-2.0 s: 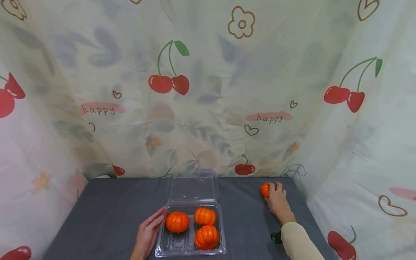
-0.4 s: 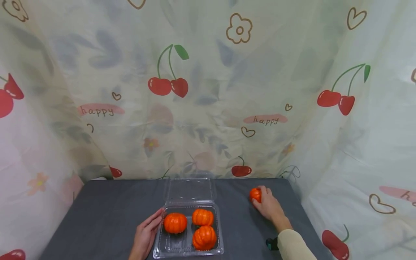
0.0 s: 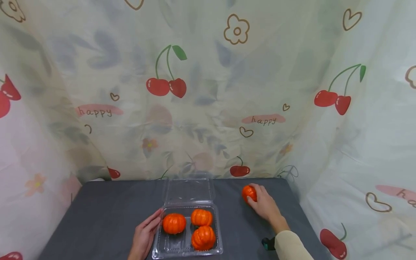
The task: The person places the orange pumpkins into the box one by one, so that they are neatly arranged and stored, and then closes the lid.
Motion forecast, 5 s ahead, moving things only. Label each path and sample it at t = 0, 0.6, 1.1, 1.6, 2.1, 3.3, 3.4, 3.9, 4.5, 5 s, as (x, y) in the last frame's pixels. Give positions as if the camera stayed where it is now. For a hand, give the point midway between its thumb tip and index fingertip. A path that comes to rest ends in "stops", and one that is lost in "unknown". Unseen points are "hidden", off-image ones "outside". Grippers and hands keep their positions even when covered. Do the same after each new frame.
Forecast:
small orange pumpkin: (250, 194) (242, 193) (233, 192) (223, 194) (212, 201) (183, 228) (180, 231) (176, 239) stops
right hand: (248, 189) (239, 187) (231, 186) (220, 189) (211, 196) (182, 222) (180, 225) (175, 234) stops

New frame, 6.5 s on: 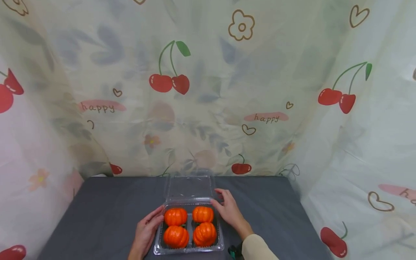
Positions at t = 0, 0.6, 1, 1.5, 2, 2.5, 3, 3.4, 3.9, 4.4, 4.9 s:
right hand: (213, 192) (214, 189) (213, 190) (213, 189) (214, 188) (216, 184) (215, 183) (215, 185) (217, 190) (218, 194) (219, 199)

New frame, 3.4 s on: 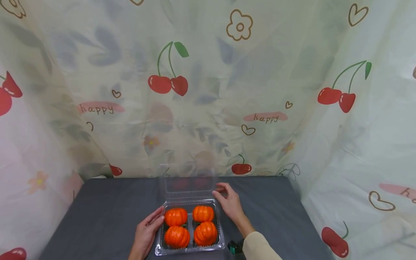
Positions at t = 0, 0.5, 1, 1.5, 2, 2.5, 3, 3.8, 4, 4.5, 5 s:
small orange pumpkin: (177, 237) (177, 237) (177, 237) (177, 237) (177, 237) (177, 237) (177, 237) (182, 228) (184, 225) (184, 222) (187, 217)
clear plastic box with hinged lid: (190, 216) (190, 219) (190, 221) (190, 224) (191, 225) (190, 225) (190, 226) (195, 218) (195, 214) (196, 212) (199, 207)
right hand: (214, 186) (217, 190) (218, 194) (219, 200) (218, 206) (218, 210) (220, 211) (224, 213) (224, 215) (225, 216) (228, 214)

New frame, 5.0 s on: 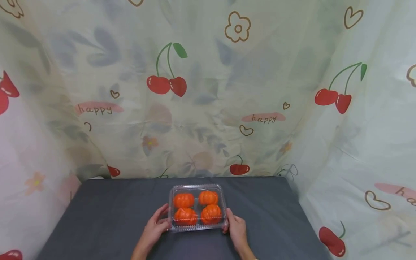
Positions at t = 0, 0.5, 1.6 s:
left hand: (171, 209) (176, 219) (176, 219)

